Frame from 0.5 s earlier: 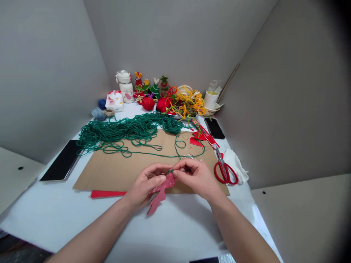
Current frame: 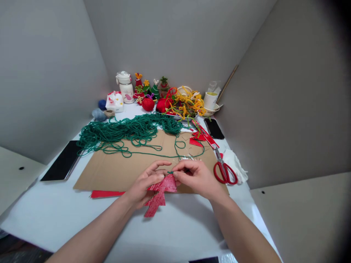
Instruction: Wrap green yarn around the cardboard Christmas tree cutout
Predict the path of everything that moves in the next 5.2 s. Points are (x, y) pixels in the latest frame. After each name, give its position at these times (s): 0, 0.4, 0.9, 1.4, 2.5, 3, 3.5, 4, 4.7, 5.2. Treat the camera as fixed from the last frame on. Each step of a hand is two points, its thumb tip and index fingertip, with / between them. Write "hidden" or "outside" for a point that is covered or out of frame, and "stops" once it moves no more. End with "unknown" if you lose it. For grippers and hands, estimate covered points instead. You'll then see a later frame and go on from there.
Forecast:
left hand: (164, 177)/(169, 164) (164, 177)/(170, 165) (162, 173)/(169, 163) (163, 174)/(169, 164) (164, 173)/(164, 176) (162, 171)/(161, 170) (167, 173)/(164, 175) (166, 172)/(163, 164) (158, 173)/(172, 174) (156, 175)/(172, 182)
right hand: (175, 174)/(172, 175) (177, 176)/(174, 179) (175, 173)/(171, 168) (174, 175)/(174, 176) (173, 174)/(172, 175) (173, 172)/(173, 173) (171, 173)/(170, 175) (172, 172)/(171, 173) (172, 169)/(170, 171) (171, 174)/(168, 174)

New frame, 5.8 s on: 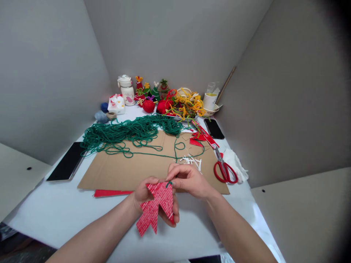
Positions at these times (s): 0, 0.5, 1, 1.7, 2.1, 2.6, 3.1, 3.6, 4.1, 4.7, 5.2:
cardboard Christmas tree cutout: (157, 202) (153, 209) (151, 201) (165, 190) (163, 188) (163, 187) (165, 187) (167, 189) (167, 188) (166, 185) (166, 185)
green yarn strand: (169, 183) (169, 192) (172, 189) (174, 170) (173, 167) (171, 165) (175, 166) stops
left hand: (158, 180)/(167, 197) (161, 184)/(163, 217) (165, 172)/(178, 208) (161, 177)/(176, 175) (159, 172)/(172, 168) (158, 169)/(170, 162) (161, 172)/(172, 165) (164, 177)/(175, 171) (165, 177)/(175, 170) (162, 173)/(171, 164) (161, 175)/(171, 167)
right hand: (171, 183)/(167, 181) (171, 191)/(167, 189) (174, 188)/(172, 187) (175, 172)/(176, 172) (177, 170)/(174, 164) (179, 169)/(173, 166) (181, 164)/(177, 164) (176, 168)/(177, 172) (175, 168)/(173, 171) (176, 168)/(178, 172) (176, 168)/(178, 172)

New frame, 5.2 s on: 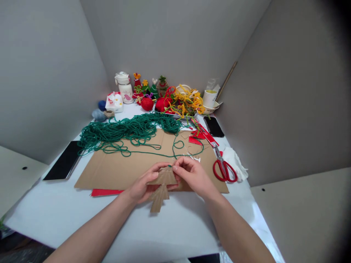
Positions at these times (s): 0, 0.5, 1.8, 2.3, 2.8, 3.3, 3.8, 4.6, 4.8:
cardboard Christmas tree cutout: (163, 185) (160, 193) (164, 192) (161, 179) stops
left hand: (158, 174)/(169, 166) (156, 177)/(173, 163) (163, 179)/(173, 161) (156, 168)/(167, 160) (160, 171)/(170, 165) (156, 170)/(169, 165) (159, 171)/(169, 164) stops
right hand: (174, 167)/(176, 171) (174, 172)/(172, 173) (171, 171)/(172, 174) (174, 165)/(169, 161) (180, 161)/(179, 164) (184, 162)/(184, 165) (176, 165)/(174, 163) (176, 166)/(175, 167) (176, 167)/(175, 167)

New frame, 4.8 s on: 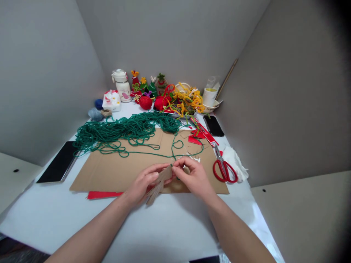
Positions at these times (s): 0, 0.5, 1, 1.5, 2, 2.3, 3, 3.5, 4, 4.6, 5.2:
cardboard Christmas tree cutout: (160, 182) (160, 181) (156, 175) (155, 175) (157, 179) (157, 183) (153, 187) (153, 191) (149, 199) (155, 187) (156, 182)
green yarn strand: (172, 165) (172, 165) (166, 159) (166, 159) (168, 160) (167, 166) (167, 169) (166, 173) (164, 180) (169, 170) (168, 165)
left hand: (159, 173)/(168, 167) (155, 169)/(167, 166) (155, 166)/(162, 158) (158, 170)/(163, 159) (156, 169)/(166, 163) (153, 169)/(168, 170) (151, 167)/(169, 177) (152, 169)/(170, 184) (154, 174)/(168, 190) (151, 161)/(170, 170) (150, 167)/(171, 174)
right hand: (175, 168)/(175, 169) (175, 169)/(176, 171) (170, 159)/(173, 163) (168, 158)/(167, 162) (170, 161)/(170, 160) (170, 168)/(169, 166) (169, 170)/(168, 171) (169, 174)/(167, 173) (167, 180)/(164, 180) (172, 168)/(172, 171) (172, 165)/(170, 164)

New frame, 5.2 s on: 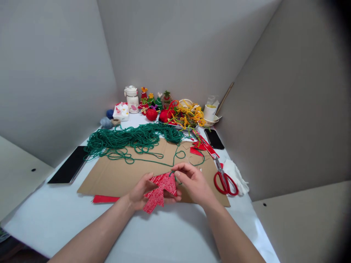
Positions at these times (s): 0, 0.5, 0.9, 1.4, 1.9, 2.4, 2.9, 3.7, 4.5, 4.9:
cardboard Christmas tree cutout: (161, 188) (162, 188) (160, 192) (159, 201) (158, 204) (169, 194) (170, 189) (165, 190) stops
green yarn strand: (172, 172) (173, 171) (172, 177) (172, 186) (172, 189) (177, 174) (177, 168) stops
left hand: (155, 173)/(174, 181) (156, 173)/(174, 179) (155, 173)/(176, 192) (156, 178)/(175, 206) (159, 180)/(172, 211) (159, 173)/(179, 181) (160, 176)/(176, 177) (153, 177)/(172, 170) (155, 175)/(176, 180) (157, 176)/(177, 177)
right hand: (176, 172)/(174, 172) (176, 172)/(176, 175) (175, 178)/(175, 177) (174, 186)/(173, 183) (173, 188)/(171, 187) (179, 176)/(179, 177) (179, 170)/(179, 172) (177, 170)/(175, 169) (181, 168)/(178, 170) (178, 171)/(178, 173)

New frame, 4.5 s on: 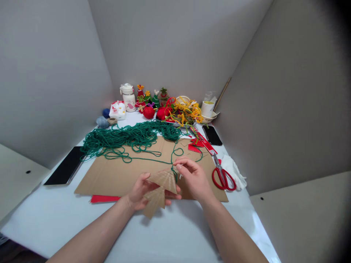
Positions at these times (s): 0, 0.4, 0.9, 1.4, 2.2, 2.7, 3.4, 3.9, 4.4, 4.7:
cardboard Christmas tree cutout: (161, 188) (163, 188) (162, 186) (158, 190) (157, 195) (157, 195) (162, 184) (166, 173) stops
green yarn strand: (174, 168) (174, 167) (172, 167) (171, 171) (170, 176) (173, 179) (178, 169) (178, 164) (175, 164) (175, 164)
left hand: (152, 173)/(173, 178) (155, 174)/(174, 175) (152, 172)/(171, 174) (148, 172)/(172, 181) (154, 173)/(172, 194) (155, 173)/(171, 195) (152, 164)/(173, 181) (162, 180)/(164, 167) (159, 178)/(160, 165) (160, 177)/(160, 163)
right hand: (178, 166)/(175, 167) (175, 168)/(175, 170) (175, 170)/(175, 172) (173, 174)/(174, 173) (174, 176)/(171, 172) (175, 189)/(169, 175) (176, 176)/(170, 167) (175, 171)/(173, 160) (175, 170)/(176, 163) (178, 166)/(178, 169)

